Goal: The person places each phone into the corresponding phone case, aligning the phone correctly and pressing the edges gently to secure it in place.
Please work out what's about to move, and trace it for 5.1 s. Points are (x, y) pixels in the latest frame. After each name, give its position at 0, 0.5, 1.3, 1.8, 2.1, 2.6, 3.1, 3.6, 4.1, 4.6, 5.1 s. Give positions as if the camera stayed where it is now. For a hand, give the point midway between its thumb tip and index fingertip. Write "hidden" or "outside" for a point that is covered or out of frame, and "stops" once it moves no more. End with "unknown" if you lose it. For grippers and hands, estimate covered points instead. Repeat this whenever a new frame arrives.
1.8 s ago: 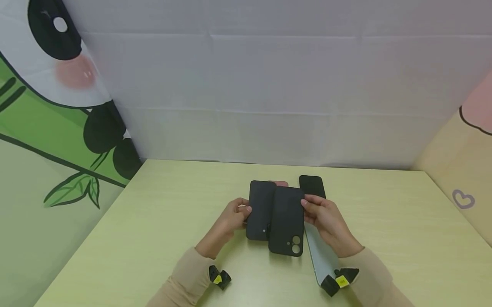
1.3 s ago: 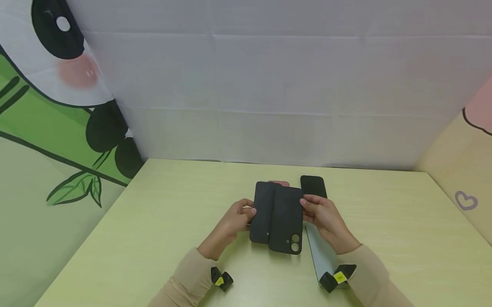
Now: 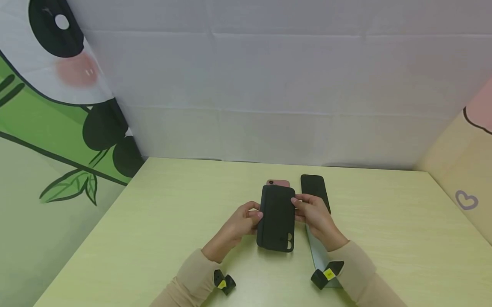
black phone: (261, 217) (275, 214) (279, 215) (279, 216) (278, 218) (277, 217) (277, 219) (277, 206) (276, 196) (277, 202) (278, 206)
black phone case with vertical lens holes: (278, 218) (280, 215) (280, 215) (279, 216) (279, 218) (277, 217) (277, 219) (277, 206) (276, 196) (277, 202) (278, 206)
left hand: (257, 212) (262, 209) (264, 213) (264, 213) (264, 213) (262, 211) (263, 212) (256, 205) (247, 193) stops
right hand: (286, 198) (287, 195) (285, 196) (284, 197) (284, 199) (284, 195) (286, 194) (293, 190) (296, 189) (289, 188) (290, 187)

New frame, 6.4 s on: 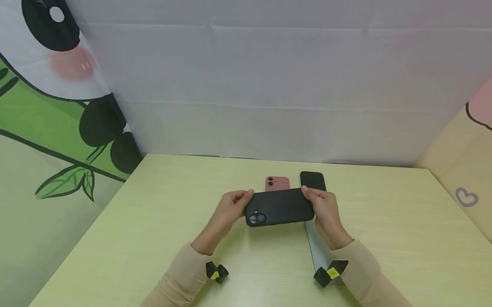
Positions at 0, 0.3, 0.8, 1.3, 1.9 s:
black phone: (280, 207) (279, 205) (271, 202) (267, 209) (262, 208)
black phone case with vertical lens holes: (280, 207) (279, 205) (271, 202) (267, 209) (262, 208)
left hand: (248, 194) (246, 193) (239, 186) (236, 192) (233, 190)
right hand: (292, 188) (294, 186) (288, 189) (287, 197) (283, 199)

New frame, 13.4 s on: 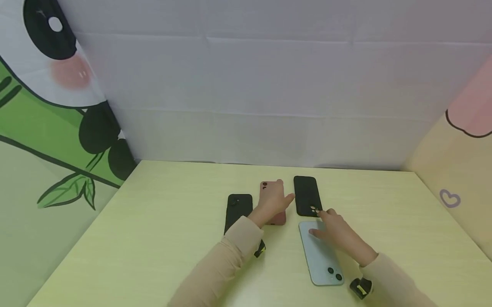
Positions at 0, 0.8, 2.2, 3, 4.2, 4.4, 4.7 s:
black phone case with diagonal lens holes: (307, 196) (307, 196) (308, 182) (306, 184) (291, 174) (289, 174) (287, 174)
light blue phone: (321, 253) (321, 253) (327, 232) (330, 236) (336, 220) stops
left hand: (281, 192) (300, 195) (299, 189) (293, 185) (275, 173) (273, 175) (270, 175)
right hand: (307, 223) (304, 236) (310, 229) (310, 229) (319, 212) stops

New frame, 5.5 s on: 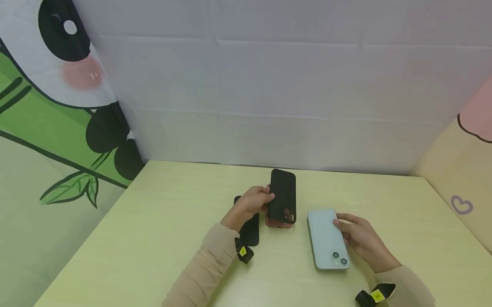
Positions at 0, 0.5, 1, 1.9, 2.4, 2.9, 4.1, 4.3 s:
black phone case with diagonal lens holes: (282, 196) (286, 194) (288, 195) (288, 207) (285, 217) (280, 231) (283, 234) (284, 234)
light blue phone: (328, 240) (320, 216) (313, 205) (310, 212) (305, 221) (300, 236) stops
left hand: (268, 194) (271, 194) (273, 196) (272, 209) (267, 218) (261, 230) (264, 233) (264, 233)
right hand: (326, 217) (322, 197) (315, 187) (309, 193) (302, 201) (296, 214) (291, 216) (290, 214)

